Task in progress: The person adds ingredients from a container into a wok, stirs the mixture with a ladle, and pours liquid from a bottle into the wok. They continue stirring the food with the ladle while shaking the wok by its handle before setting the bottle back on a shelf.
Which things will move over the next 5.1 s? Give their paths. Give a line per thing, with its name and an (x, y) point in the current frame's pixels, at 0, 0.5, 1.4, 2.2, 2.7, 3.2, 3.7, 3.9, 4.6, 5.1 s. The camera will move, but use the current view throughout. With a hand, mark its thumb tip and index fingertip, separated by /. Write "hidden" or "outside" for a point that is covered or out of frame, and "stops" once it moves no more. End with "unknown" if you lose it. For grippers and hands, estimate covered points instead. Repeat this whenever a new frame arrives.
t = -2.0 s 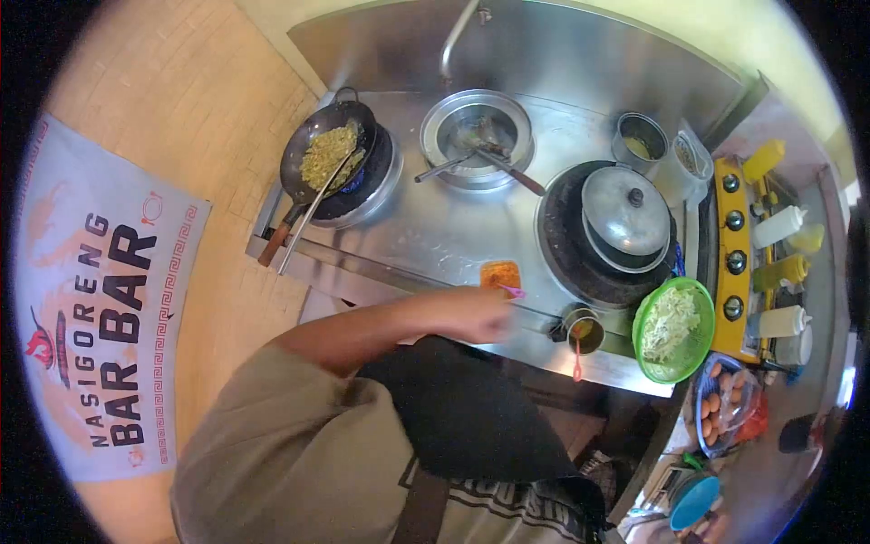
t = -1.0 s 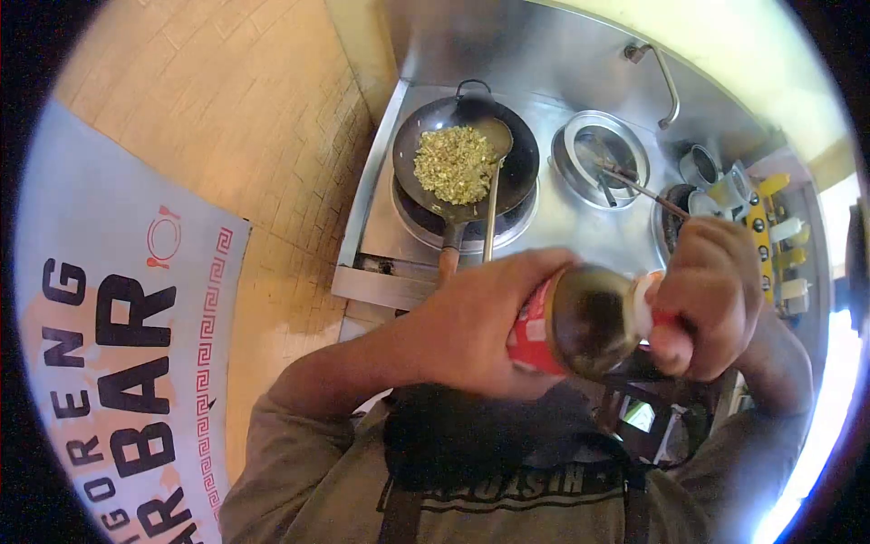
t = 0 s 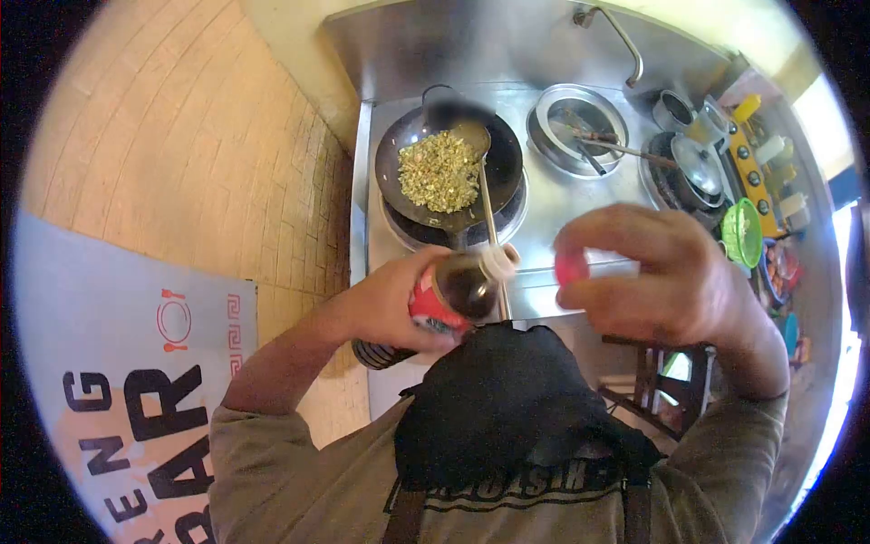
dark sauce bottle with red label: (438, 299) (364, 203) (382, 161) (393, 198) (391, 183) (494, 133) (733, 312) (762, 323) (800, 301) (829, 271)
red bottle cap: (571, 268) (627, 372) (645, 413) (641, 398) (667, 361) (703, 298) (795, 320) (797, 336) (814, 299) (847, 275)
left hand: (451, 339)/(457, 260) (392, 200)/(396, 188) (399, 155)/(390, 132) (416, 196)/(416, 182) (412, 184)/(397, 156) (512, 144)/(495, 90) (731, 347)/(742, 304) (752, 352)/(773, 315) (798, 319)/(803, 291) (824, 316)/(826, 300)
right hand: (594, 305)/(581, 287) (624, 367)/(629, 363) (638, 411)/(642, 409) (634, 393)/(639, 391) (635, 387)/(641, 382) (699, 308)/(707, 295) (794, 340)/(796, 326) (795, 356)/(798, 340) (812, 306)/(815, 295) (820, 265)/(829, 269)

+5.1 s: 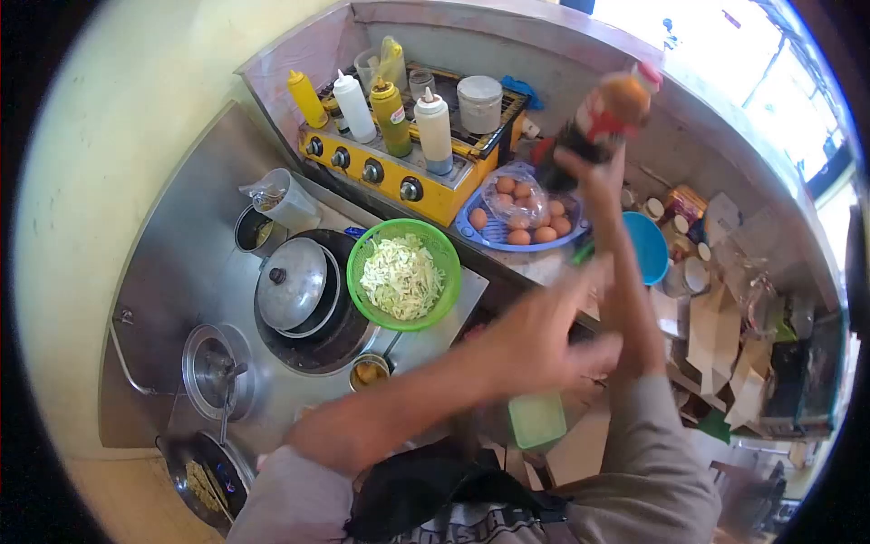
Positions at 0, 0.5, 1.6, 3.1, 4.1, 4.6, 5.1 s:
dark sauce bottle with red label: (595, 129) (513, 56) hidden hidden hidden hidden hidden
red bottle cap: (648, 73) (522, 8) hidden hidden hidden hidden hidden
black wok with wooden handle: (207, 481) (207, 481) (207, 481) (201, 507) (197, 497) (199, 508) (198, 515)
long-handled metal ladle: (222, 498) (222, 498) (230, 509) (202, 517) (212, 498) (211, 518) (212, 525)
left hand: (614, 355)/(609, 273) (425, 427)/(435, 440) outside outside outside outside outside
right hand: (560, 155)/(593, 121) (495, 73)/(512, 55) outside/(251, 535) outside (231, 536)/(217, 522) outside/(220, 540) outside

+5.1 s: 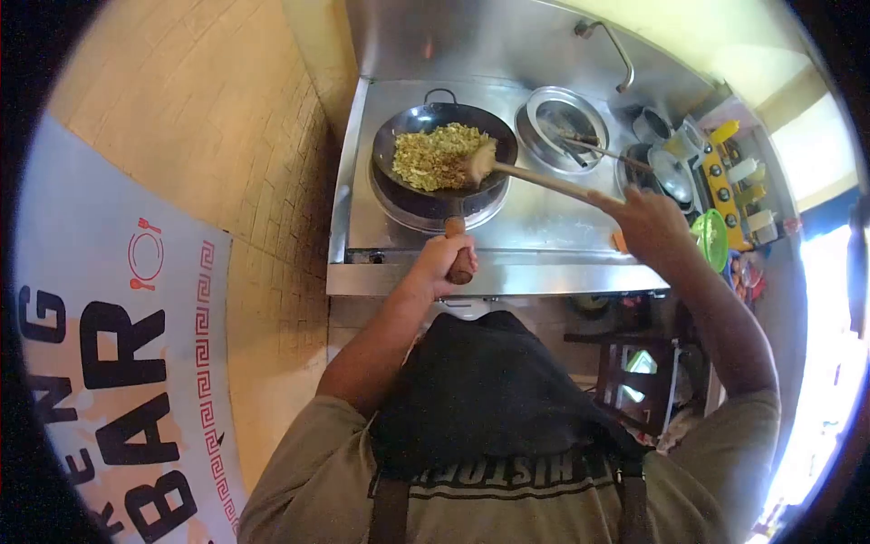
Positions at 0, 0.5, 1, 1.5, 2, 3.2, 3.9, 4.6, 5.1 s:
long-handled metal ladle: (555, 184) (489, 167) (476, 184) (471, 194) (548, 180) (504, 179) (555, 176) (490, 189) (500, 166)
left hand: (471, 239)/(471, 245) (462, 248)/(456, 242) (454, 245)/(452, 245) (464, 245)/(462, 250) (465, 244)/(464, 248) (427, 301)/(438, 303) (480, 247)/(479, 254) (464, 249)/(462, 253) (460, 245)/(456, 250)
right hand: (624, 222)/(594, 188) (510, 202)/(504, 183) (517, 227)/(502, 198) (509, 239)/(498, 207) (605, 211)/(584, 185) (560, 219)/(537, 191) (609, 212)/(580, 184) (497, 216)/(498, 203) (529, 200)/(521, 174)

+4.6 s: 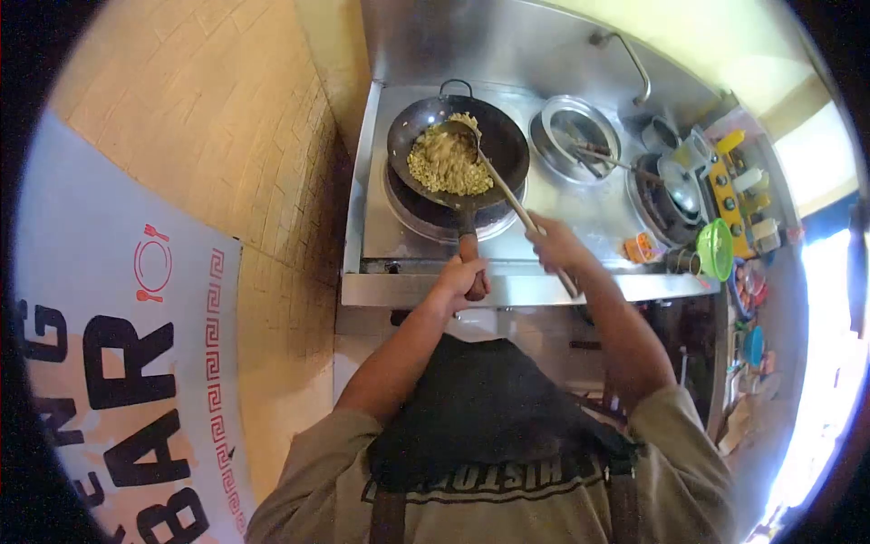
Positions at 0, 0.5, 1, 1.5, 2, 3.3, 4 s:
black wok with wooden handle: (458, 151) (460, 150) (465, 151) (478, 183) (467, 192) (462, 156) (459, 148)
long-handled metal ladle: (514, 201) (523, 178) (512, 177) (554, 238) (545, 254) (588, 207) (527, 180)
left hand: (486, 261)/(484, 265) (482, 257)/(478, 262) (479, 256)/(476, 263) (495, 279)/(494, 289) (466, 330)/(469, 323) (475, 266)/(475, 256) (472, 268)/(470, 256)
right hand: (521, 229)/(520, 215) (552, 213)/(543, 186) (529, 216)/(531, 192) (603, 277)/(585, 239) (590, 306)/(575, 268) (645, 256)/(620, 221) (549, 214)/(539, 190)

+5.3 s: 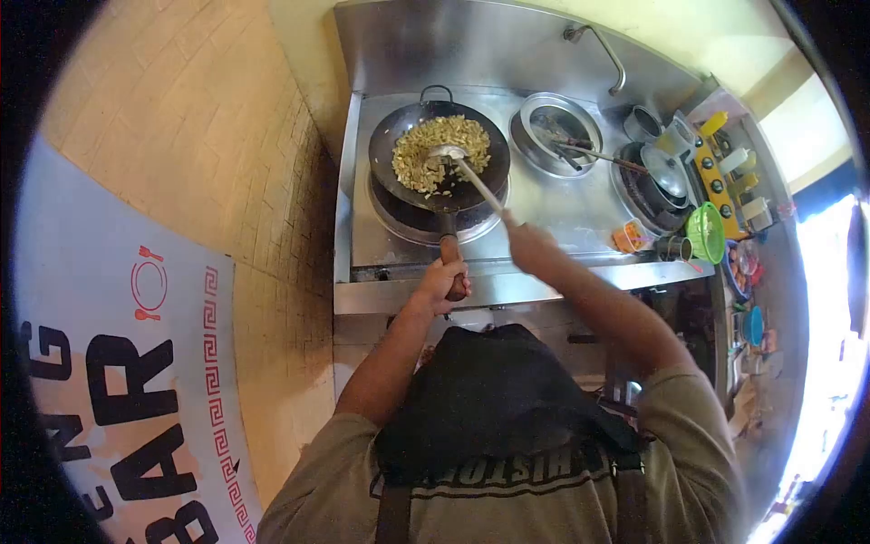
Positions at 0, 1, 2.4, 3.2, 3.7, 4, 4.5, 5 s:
black wok with wooden handle: (439, 156) (441, 158) (447, 186) (437, 158) stops
long-handled metal ladle: (489, 197) (521, 192) (525, 246) (520, 194) (506, 191) (491, 210) (534, 189) (492, 194)
left hand: (467, 266)/(462, 261) (517, 189)/(504, 194) (452, 324)/(457, 326) (453, 265)/(453, 261) (453, 267)/(453, 260) (457, 273)/(456, 268) (465, 268)/(463, 265) (456, 267)/(456, 263)
right hand: (518, 236)/(512, 214) (550, 238)/(542, 204) (572, 310)/(557, 260) (559, 234)/(548, 207) (546, 228)/(531, 199) (528, 250)/(516, 220) (578, 220)/(558, 194) (507, 219)/(503, 204)

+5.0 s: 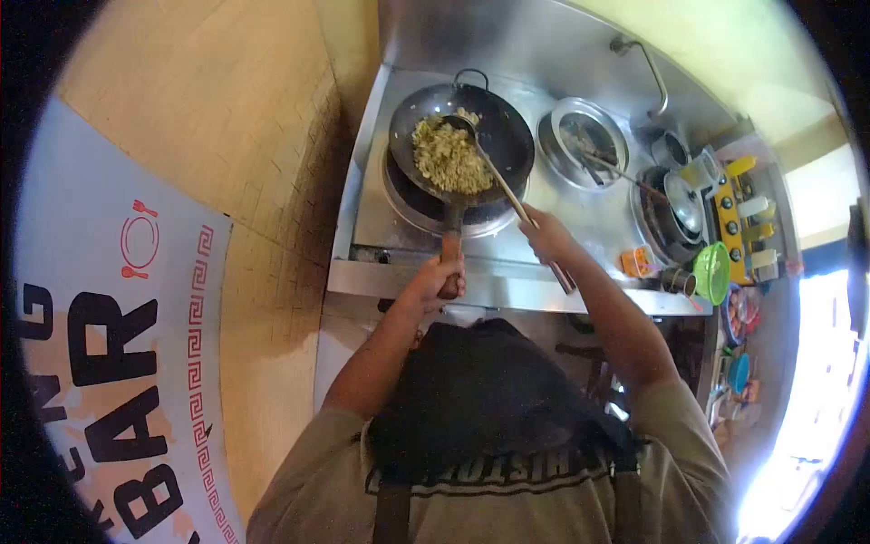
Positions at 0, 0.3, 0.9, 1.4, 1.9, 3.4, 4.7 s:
black wok with wooden handle: (461, 144) (460, 145) (460, 145) (458, 149) (470, 167) (473, 173) (464, 144)
long-handled metal ladle: (511, 196) (516, 196) (539, 197) (527, 189) (530, 218) (539, 224) (525, 180)
left hand: (460, 266)/(461, 260) (464, 266)/(464, 261) (460, 262)/(459, 257) (477, 263)/(474, 267) (482, 283)/(478, 293) (472, 312)/(471, 318) (458, 266)/(463, 257)
right hand: (522, 225)/(520, 208) (540, 229)/(536, 212) (558, 232)/(553, 202) (545, 234)/(544, 197) (564, 274)/(554, 233) (583, 291)/(564, 252) (569, 220)/(551, 186)

